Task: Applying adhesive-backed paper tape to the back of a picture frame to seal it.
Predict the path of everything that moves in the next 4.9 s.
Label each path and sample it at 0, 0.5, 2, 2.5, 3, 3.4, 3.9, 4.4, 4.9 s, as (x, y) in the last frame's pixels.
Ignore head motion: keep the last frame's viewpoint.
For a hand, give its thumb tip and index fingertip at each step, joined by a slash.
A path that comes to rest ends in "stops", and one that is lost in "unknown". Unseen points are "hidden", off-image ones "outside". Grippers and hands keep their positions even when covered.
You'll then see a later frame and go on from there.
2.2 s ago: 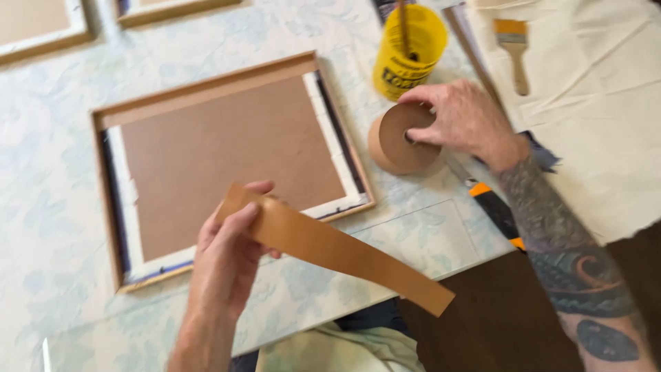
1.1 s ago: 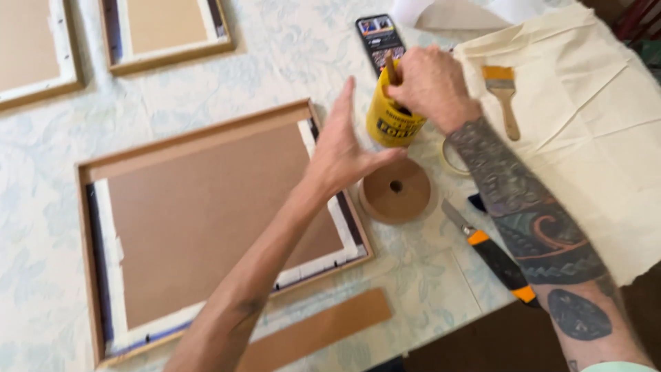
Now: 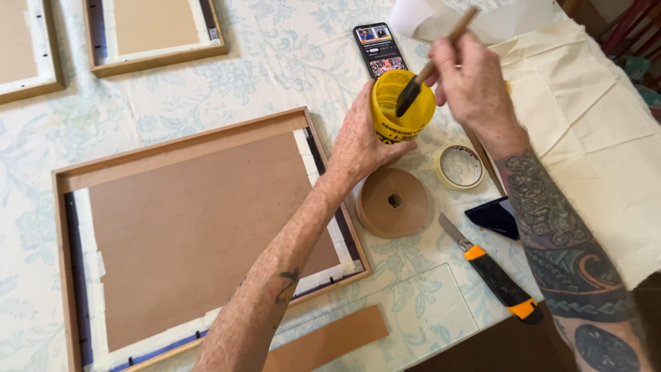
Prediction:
black foam brush with wooden handle: (432, 65) (437, 158) outside (419, 340) outside (388, 355) (435, 339) (413, 341) (405, 350)
left hand: (414, 145)/(379, 78) (229, 293)/(228, 285) outside outside outside outside outside outside outside
right hand: (438, 42)/(430, 56) (470, 159)/(465, 153) outside (420, 341)/(415, 333) outside (391, 356)/(386, 347) (438, 327)/(429, 316) (418, 340)/(409, 335) (405, 341)/(396, 322)

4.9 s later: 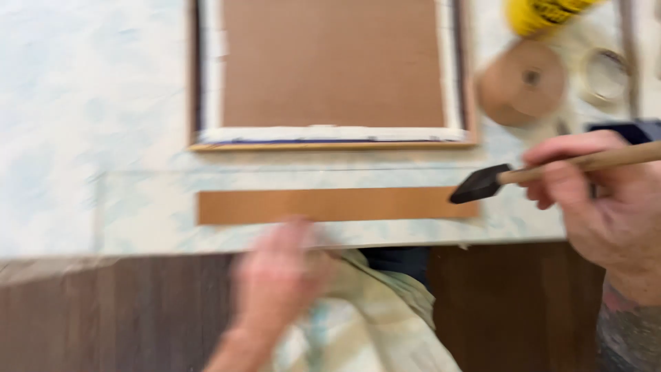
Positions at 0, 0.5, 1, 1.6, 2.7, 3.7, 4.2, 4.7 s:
strip of brown paper tape: (339, 205) (339, 205) (339, 205) (339, 205) (320, 202) (335, 199) (385, 198) (376, 152)
black foam brush with wooden handle: (547, 170) (226, 209) (204, 192) (156, 183) outside hidden hidden hidden
left hand: (316, 250)/(310, 225) (398, 252)/(354, 213) (391, 247)/(350, 213) (372, 240)/(347, 217) (360, 210)/(347, 187) (351, 212)/(335, 189) (246, 222)/(216, 187) (195, 186)/(181, 140)
right hand: (553, 160)/(535, 154) (220, 217)/(240, 199) (198, 199)/(213, 190) (151, 183)/(160, 179) outside (463, 217)/(468, 208) unknown

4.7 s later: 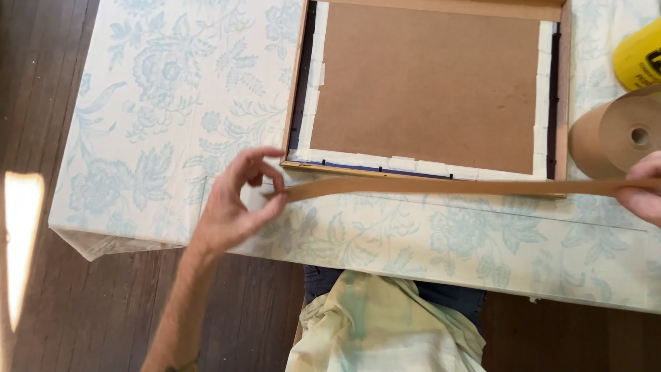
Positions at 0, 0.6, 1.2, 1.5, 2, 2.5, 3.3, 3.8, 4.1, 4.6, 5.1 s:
strip of brown paper tape: (454, 186) (414, 166) (407, 170) (406, 171) (396, 173) (371, 179) (372, 180) (379, 183) (413, 174) (428, 174) (388, 165)
left hand: (284, 196)/(280, 154) (293, 143)/(297, 111) (278, 151)/(283, 115) (279, 151)/(282, 117) (261, 152)/(265, 120) (220, 158)/(224, 140) (218, 162)/(226, 129) (225, 160)/(227, 149) (277, 155)/(282, 122) (304, 150)/(307, 128) (298, 158)/(308, 125)

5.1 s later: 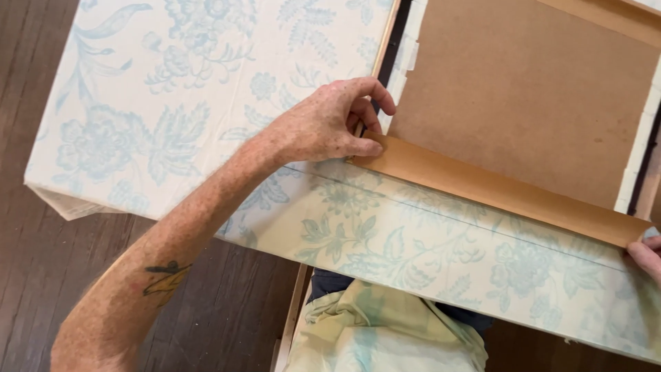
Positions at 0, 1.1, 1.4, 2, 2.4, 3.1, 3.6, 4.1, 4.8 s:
strip of brown paper tape: (496, 192) (494, 193) (498, 193) (496, 191) (507, 194) (499, 191) (501, 191) (535, 196) (536, 198)
left hand: (374, 156)/(392, 118) (367, 158)/(390, 112) (366, 162)/(391, 113) (484, 256)/(496, 197) (492, 271)/(495, 202) (596, 297)/(607, 238) (603, 293)/(623, 242) (620, 240)/(609, 240) (621, 239)/(601, 245)

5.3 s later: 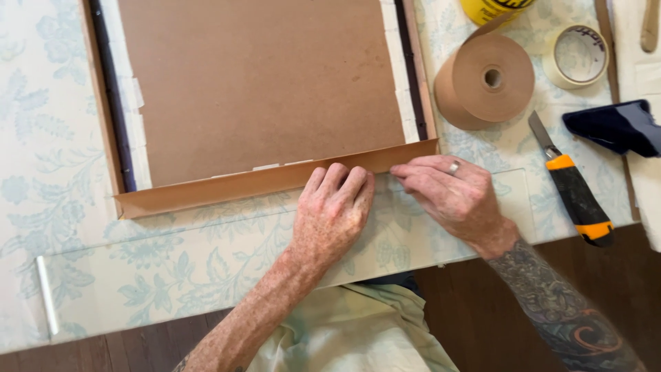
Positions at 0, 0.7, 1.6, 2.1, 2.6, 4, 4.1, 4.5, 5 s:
strip of brown paper tape: (281, 179) (256, 187) (250, 191) (250, 191) (250, 191) (277, 178) (278, 179) (284, 178) (285, 174)
left hand: (363, 177)/(365, 180) (177, 219)/(188, 217) (196, 325)/(206, 285) outside outside/(279, 360) (125, 223)/(118, 219) (128, 223)/(120, 220) (125, 222)/(127, 218) (124, 219)/(133, 218)
right hand: (398, 176)/(402, 184) (290, 207)/(302, 211) (169, 252)/(170, 223) outside (111, 327)/(121, 196) (149, 217)/(144, 217) (155, 216)/(154, 215) (168, 212)/(169, 212) (245, 201)/(248, 201)

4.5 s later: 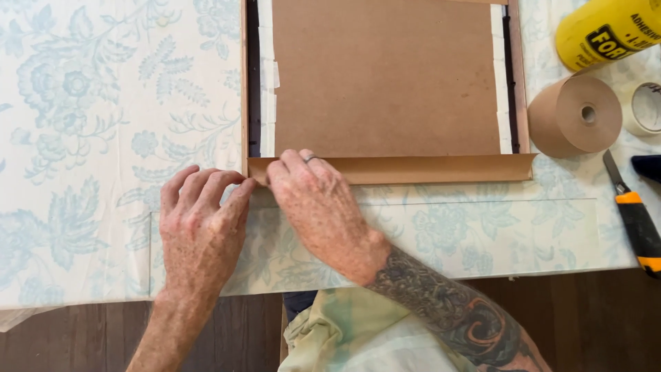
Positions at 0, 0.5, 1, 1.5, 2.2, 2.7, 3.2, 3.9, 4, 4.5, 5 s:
strip of brown paper tape: (393, 170) (395, 167) (393, 168) (381, 175) (382, 178) (379, 181) (391, 178) (388, 174) (388, 176) (384, 178) (377, 186)
left hand: (241, 189)/(248, 185) (244, 185)/(254, 186) (251, 182)/(258, 179) (246, 186)/(252, 191) (253, 192)/(260, 185) (268, 191)/(266, 186) (267, 197)/(262, 186) (250, 190)/(245, 180) (252, 197)/(246, 178) (257, 200)/(252, 185) (250, 199)/(240, 197)
right hand: (279, 186)/(282, 186) (354, 186)/(360, 187) (431, 181)/(436, 176) (496, 187)/(500, 175) (526, 189)/(528, 183) (506, 195)/(504, 185) (424, 195)/(422, 184) (278, 195)/(272, 185) (271, 198)/(263, 182) (399, 198)/(397, 188) (511, 199)/(509, 186)

